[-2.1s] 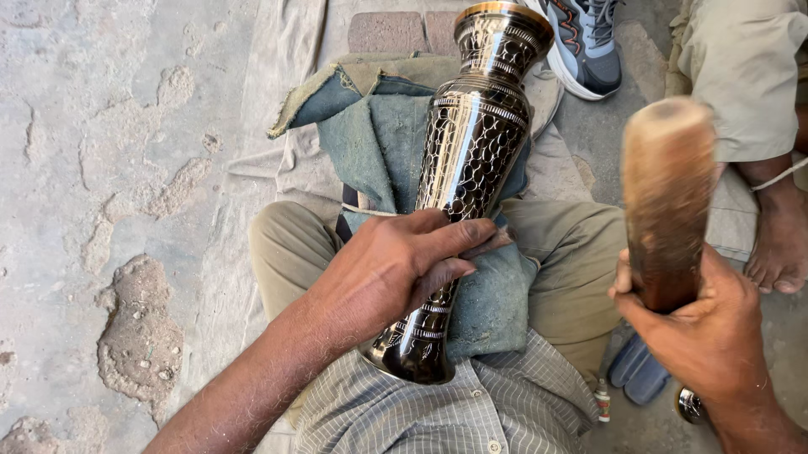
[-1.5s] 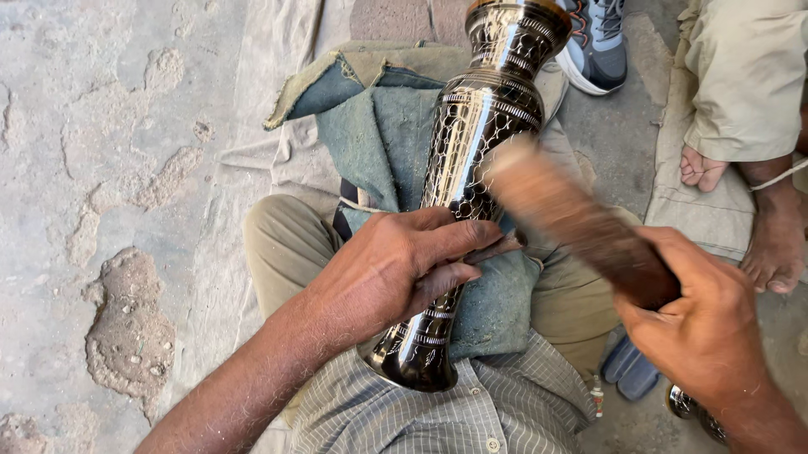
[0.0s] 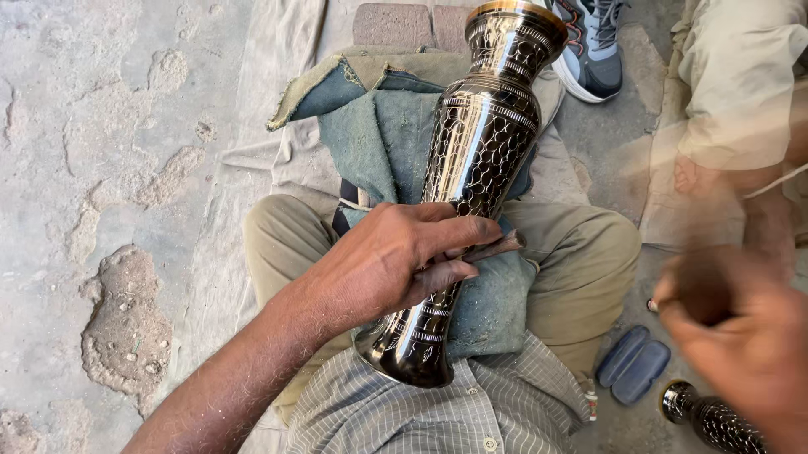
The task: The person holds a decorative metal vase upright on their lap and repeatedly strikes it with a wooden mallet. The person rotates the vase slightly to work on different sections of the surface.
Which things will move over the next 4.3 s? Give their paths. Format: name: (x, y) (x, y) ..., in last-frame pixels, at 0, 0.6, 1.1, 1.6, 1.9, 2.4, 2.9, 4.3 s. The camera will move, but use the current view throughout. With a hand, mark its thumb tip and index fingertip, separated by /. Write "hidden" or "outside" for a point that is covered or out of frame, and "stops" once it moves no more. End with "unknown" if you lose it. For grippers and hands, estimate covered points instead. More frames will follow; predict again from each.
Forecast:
wooden stick mallet: (701, 240) (740, 216) (600, 244) (600, 249) (657, 213) (745, 249) (752, 183) (707, 288)
small metal chisel: (492, 247) (466, 235) (460, 243) (453, 248) (464, 235) (457, 247) (459, 234) (405, 349)
left hand: (477, 275)/(496, 230) (464, 270)/(480, 224) (462, 271)/(477, 227) (456, 273)/(473, 229) (463, 267)/(479, 227) (457, 290)/(461, 244) (460, 280)/(468, 233) (429, 345)/(442, 320)
right hand: (660, 303)/(662, 285) (646, 278)/(666, 264) (655, 279)/(654, 238) (661, 295)/(655, 245) (663, 277)/(684, 232) (657, 280)/(686, 275) (668, 276)/(689, 250) (610, 336)/(635, 305)

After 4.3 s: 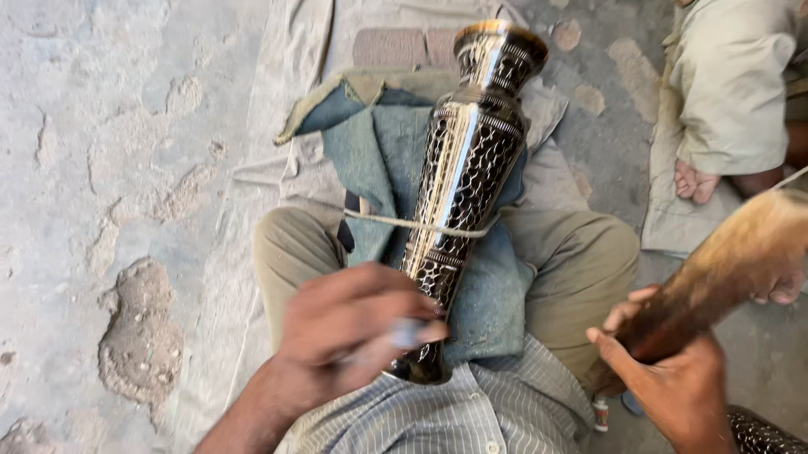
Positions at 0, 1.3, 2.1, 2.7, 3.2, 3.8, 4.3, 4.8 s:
engraved black metal vase: (456, 206) (456, 206) (468, 198) stops
wooden stick mallet: (701, 288) (536, 354) (583, 311) (539, 309) (533, 306) (580, 290) (685, 304) (685, 305)
small metal chisel: (394, 338) (369, 221) (459, 226) (456, 221) (454, 225) (469, 243) (487, 247) (485, 241)
left hand: (416, 335)/(429, 311) (390, 249)/(376, 217) (463, 262)/(457, 224) (464, 260)/(453, 220) (461, 264)/(449, 227) (467, 281)/(468, 233) (478, 274)/(492, 227) (473, 270)/(484, 231)
right hand: (607, 337)/(631, 307) (517, 376)/(532, 315) (581, 350)/(579, 304) (525, 347)/(538, 308) (519, 348)/(539, 304) (559, 349)/(578, 314) (602, 333)/(631, 298) (613, 316)/(635, 299)

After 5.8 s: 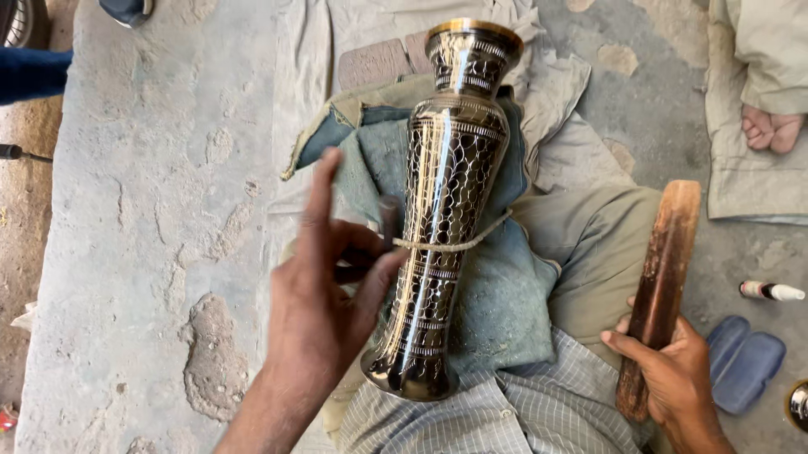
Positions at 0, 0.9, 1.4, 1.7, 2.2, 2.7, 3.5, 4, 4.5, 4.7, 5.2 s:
wooden stick mallet: (659, 298) (700, 336) (728, 250) (753, 268) (686, 214) (614, 265) (732, 249) (642, 229) (563, 255) (559, 253) (614, 217)
small metal chisel: (388, 222) (454, 229) (464, 242) (480, 241) (488, 244) (488, 247) (460, 269) (465, 268) stops
left hand: (393, 265)/(319, 172) (451, 269)/(451, 204) (464, 280)/(466, 232) (471, 274)/(483, 225) (475, 272)/(493, 225) (474, 272)/(492, 232) (453, 305)/(455, 255) (454, 297)/(467, 250) (460, 297)/(475, 251) stops
right hand: (613, 336)/(630, 310) (643, 373)/(647, 298) (629, 336)/(649, 304) (655, 336)/(674, 308) (629, 324)/(654, 292) (630, 327)/(651, 300) (652, 346)/(667, 292) (627, 308)/(644, 266) (606, 307)/(610, 261) (610, 307)/(612, 265) (606, 292)/(611, 256)

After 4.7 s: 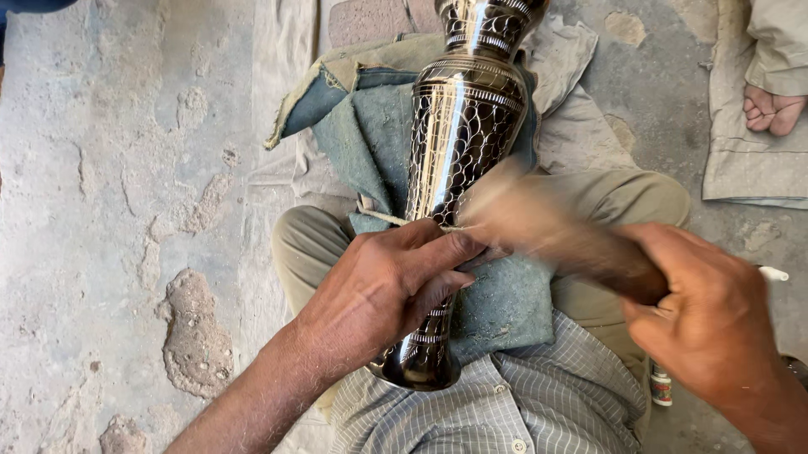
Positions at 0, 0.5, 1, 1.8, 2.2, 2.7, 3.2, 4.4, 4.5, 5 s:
wooden stick mallet: (568, 236) (630, 199) (733, 176) (698, 174) (750, 218) (664, 188) (602, 232) (761, 156) (767, 185) (595, 222)
small metal chisel: (481, 256) (483, 253) (479, 250) (479, 248) (477, 251) (473, 247) (467, 253) (477, 233) stops
left hand: (467, 282)/(490, 235) (469, 283)/(488, 235) (469, 280)/(483, 231) (467, 278)/(483, 233) (468, 280)/(487, 233) (466, 279)/(483, 232) (457, 286)/(475, 239) (473, 268)/(482, 216) stops
right hand: (619, 293)/(624, 250) (615, 277)/(625, 241) (648, 278)/(665, 238) (642, 271)/(650, 228) (658, 270)/(680, 234) (644, 268)/(654, 219) (646, 286)/(650, 237) (645, 250)/(665, 213) (646, 260)/(669, 215) (644, 278)/(633, 229)

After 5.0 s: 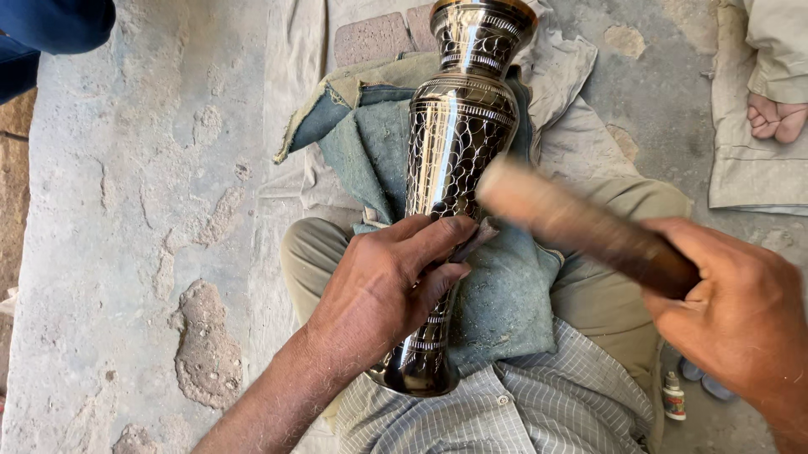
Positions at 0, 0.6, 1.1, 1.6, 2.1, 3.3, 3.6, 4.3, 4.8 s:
engraved black metal vase: (449, 195) (449, 198) (440, 202) (451, 204) (442, 200) (433, 198) stops
wooden stick mallet: (590, 230) (728, 263) (609, 309) (579, 365) (594, 337) (597, 284) (654, 256) (655, 282) (767, 252)
small metal chisel: (472, 242) (471, 242) (359, 270) (366, 265) (426, 270) (456, 286) stops
left hand: (464, 277)/(472, 226) (461, 279)/(470, 232) (386, 292)/(361, 245) (384, 275)/(370, 251) (436, 310)/(431, 274) (443, 315)/(467, 267) stops
right hand: (642, 285)/(629, 237) (644, 266)/(682, 226) (612, 357)/(630, 306) (436, 366)/(446, 288) (594, 367)/(613, 294) (635, 358)/(644, 306) (630, 351)/(650, 305) (653, 363)/(672, 319) (644, 337)/(663, 318)

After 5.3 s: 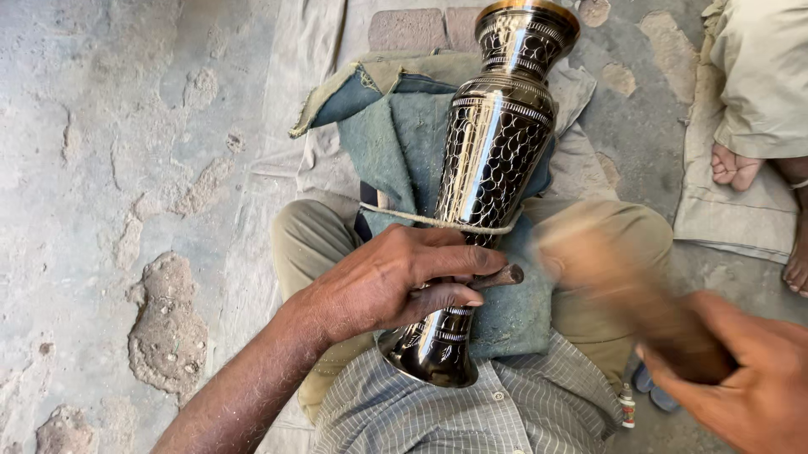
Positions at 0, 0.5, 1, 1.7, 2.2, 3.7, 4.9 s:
wooden stick mallet: (638, 300) (624, 290) (683, 269) (589, 311) (745, 329) (626, 248) (625, 249)
small metal chisel: (492, 279) (490, 275) (487, 280) (470, 289) (494, 263) stops
left hand: (480, 308)/(504, 263) (478, 307)/(504, 262) (473, 310)/(502, 265) (468, 310)/(495, 279) (486, 296)/(509, 252) (485, 292)/(505, 241) (485, 293)/(502, 243)
right hand: (642, 348)/(670, 329) (643, 351)/(656, 324) (660, 340)/(683, 319) (628, 351)/(648, 307) (672, 345)/(701, 288) (665, 304)/(667, 265) (674, 301)/(669, 256)

